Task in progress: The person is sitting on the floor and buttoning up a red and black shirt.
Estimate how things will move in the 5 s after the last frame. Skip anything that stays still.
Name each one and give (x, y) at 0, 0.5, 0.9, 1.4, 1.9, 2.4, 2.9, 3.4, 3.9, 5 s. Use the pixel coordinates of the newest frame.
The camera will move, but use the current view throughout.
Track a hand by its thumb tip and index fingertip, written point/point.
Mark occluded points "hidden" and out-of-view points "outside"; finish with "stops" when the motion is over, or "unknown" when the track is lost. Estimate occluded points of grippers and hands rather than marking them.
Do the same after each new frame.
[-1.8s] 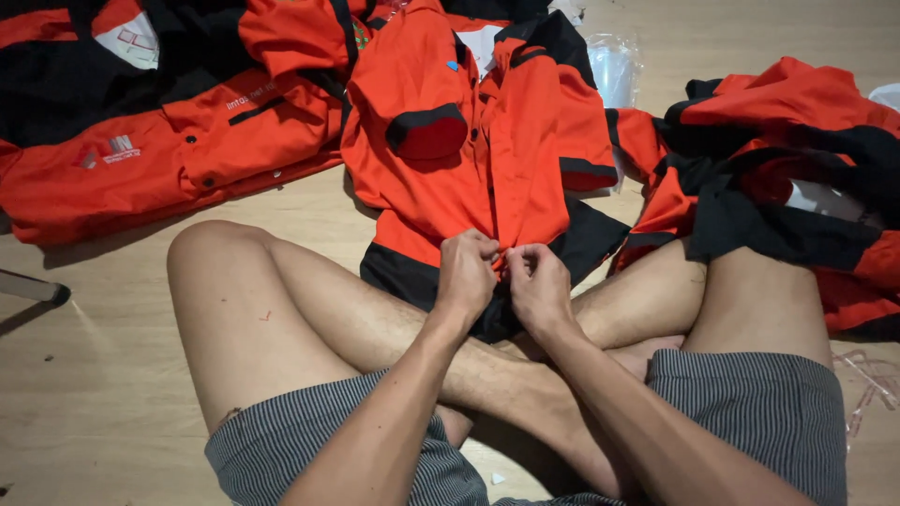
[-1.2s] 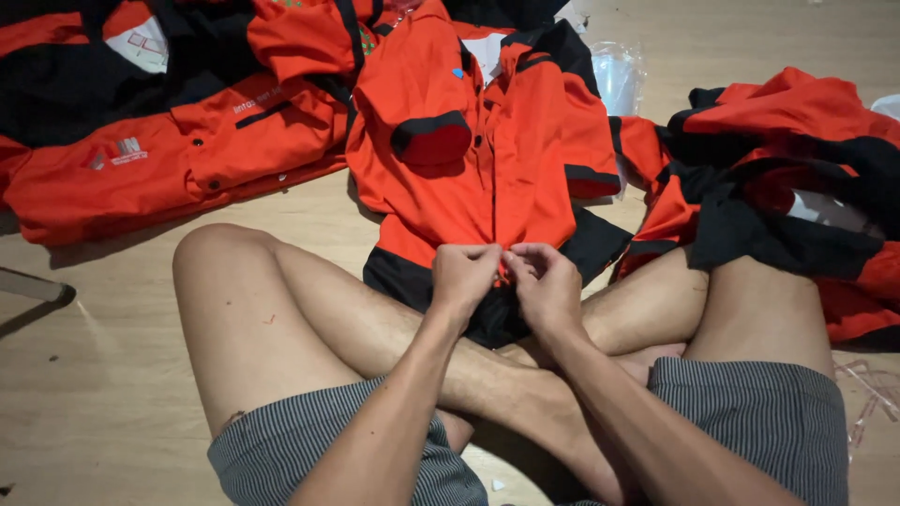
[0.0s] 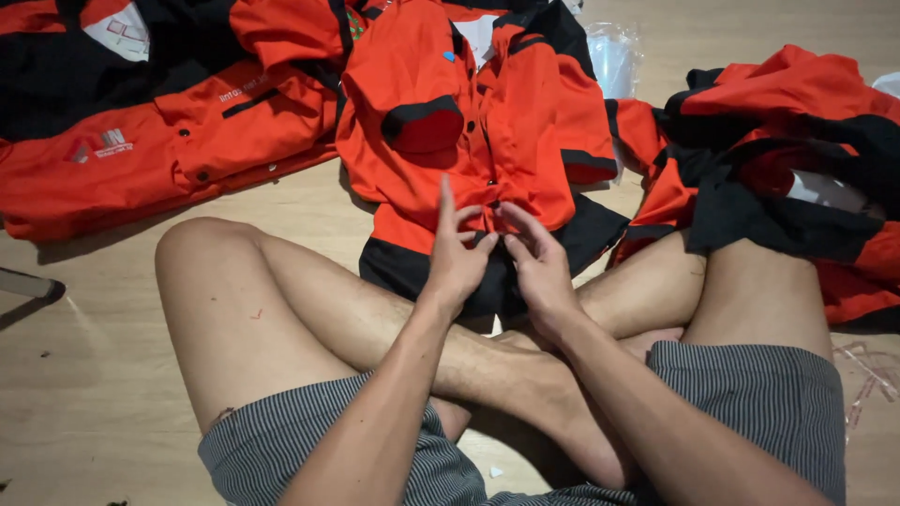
red and black shirt: (478, 149) (476, 152) (474, 149) (475, 152) (480, 169) stops
left hand: (496, 239)/(442, 181) (481, 238)/(481, 229) (495, 233)/(489, 226) (485, 249)/(488, 253) (492, 288)/(481, 280) (485, 245)/(498, 242) (489, 253)/(488, 256) (489, 235)/(488, 231) (491, 245)/(490, 236) (493, 239)/(495, 232)
right hand: (503, 237)/(503, 200) (473, 263)/(487, 242) (525, 236)/(523, 201) (513, 230)/(502, 242) (486, 259)/(512, 238) (509, 251)/(507, 246) (511, 245)/(510, 245) (495, 227)/(496, 222) (500, 243)/(503, 234) (504, 245)/(503, 236)

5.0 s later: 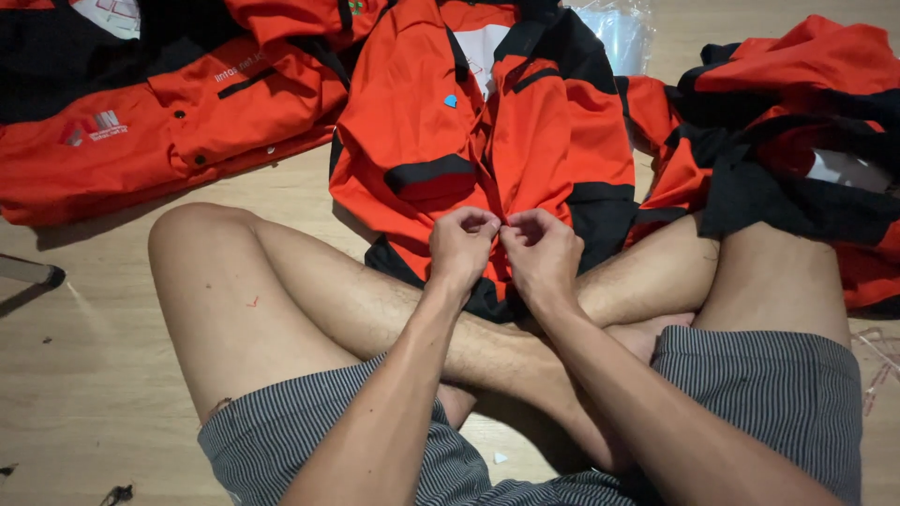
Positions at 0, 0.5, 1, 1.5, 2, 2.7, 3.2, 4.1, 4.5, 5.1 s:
right hand: (508, 230)/(507, 220) (505, 230)/(506, 226) (506, 227)/(500, 229) (503, 222)/(505, 215) (499, 231)/(504, 226) (488, 223)/(489, 228) (501, 226)/(507, 226) (509, 228)/(511, 227) (509, 229)/(512, 226) (503, 230)/(504, 227)

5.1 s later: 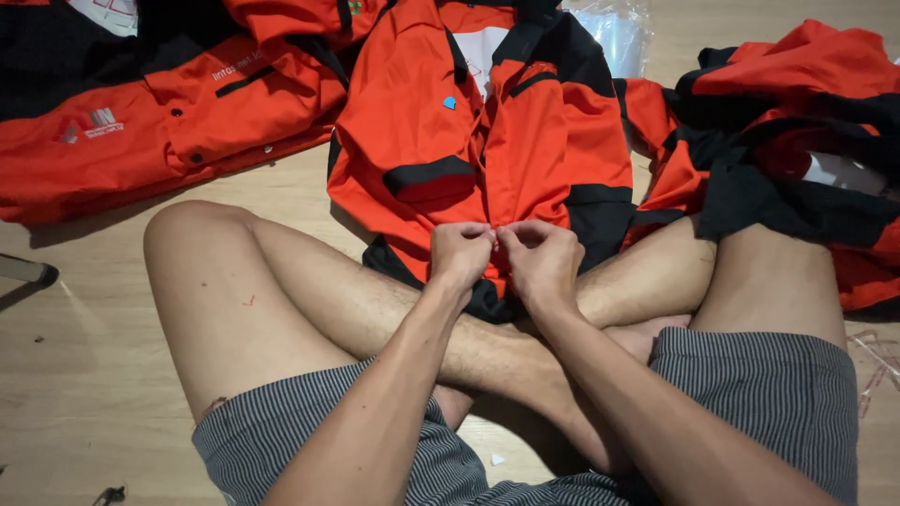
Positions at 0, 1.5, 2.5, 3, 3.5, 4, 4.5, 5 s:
left hand: (495, 235)/(491, 226) (490, 218)/(489, 223) (501, 221)/(502, 211) (488, 207)/(482, 197) (496, 214)/(491, 194) (480, 181)/(482, 182) (482, 183)/(489, 183) (477, 159)/(479, 156)
right hand: (502, 230)/(503, 228) (498, 222)/(497, 226) (520, 209)/(523, 204) (541, 205)/(537, 196) (535, 208)/(538, 198) (521, 183)/(524, 187) (491, 193)/(507, 176) (507, 194)/(517, 164)

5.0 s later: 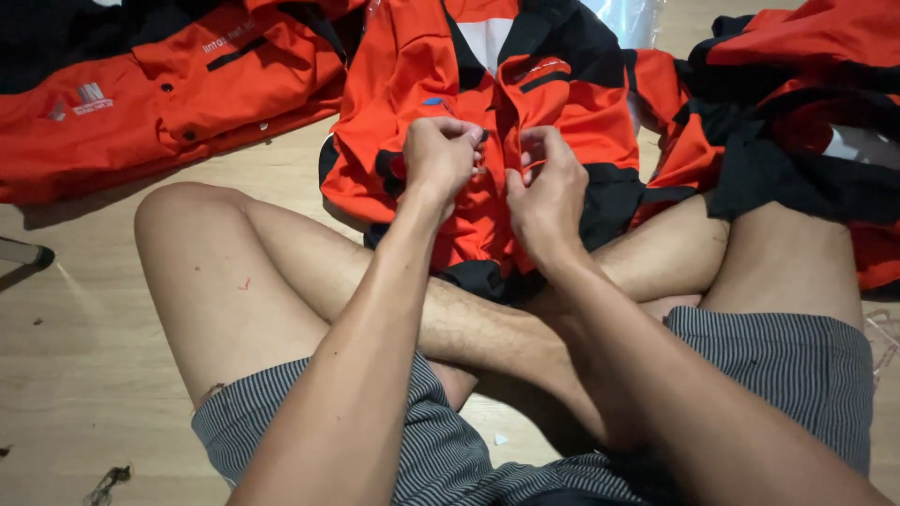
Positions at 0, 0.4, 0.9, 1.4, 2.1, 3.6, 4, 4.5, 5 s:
left hand: (481, 134)/(483, 132) (477, 120)/(478, 112) (493, 192)/(497, 185) (492, 204)/(494, 198) (495, 205)/(495, 199) (499, 198)/(500, 191) stops
right hand: (512, 172)/(522, 139) (529, 149)/(538, 128) (508, 195)/(511, 191) (503, 204)/(509, 204) (509, 202)/(513, 203) (506, 206)/(516, 212) (505, 202)/(516, 209) (508, 204)/(512, 200) (513, 201)/(519, 191)

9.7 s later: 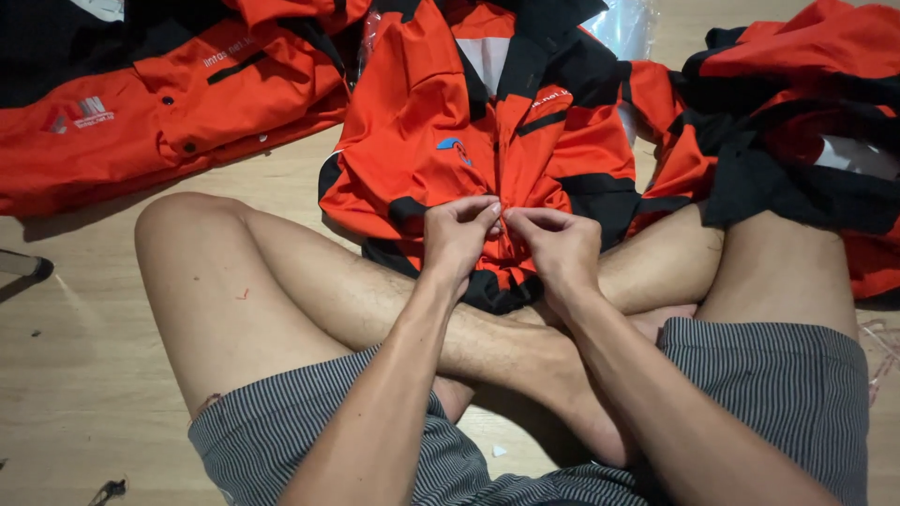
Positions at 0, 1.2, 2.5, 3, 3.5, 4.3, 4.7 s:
left hand: (501, 206)/(500, 197) (502, 205)/(486, 200) (495, 206)/(481, 196) (494, 212)/(491, 208) (490, 213)/(494, 214) (496, 209)/(501, 206) (484, 205)/(486, 178)
right hand: (504, 213)/(510, 209) (501, 218)/(503, 211) (496, 217)/(500, 210) (500, 214)/(506, 211) (506, 220)/(507, 215) (515, 210)/(508, 205) (500, 210)/(494, 193)

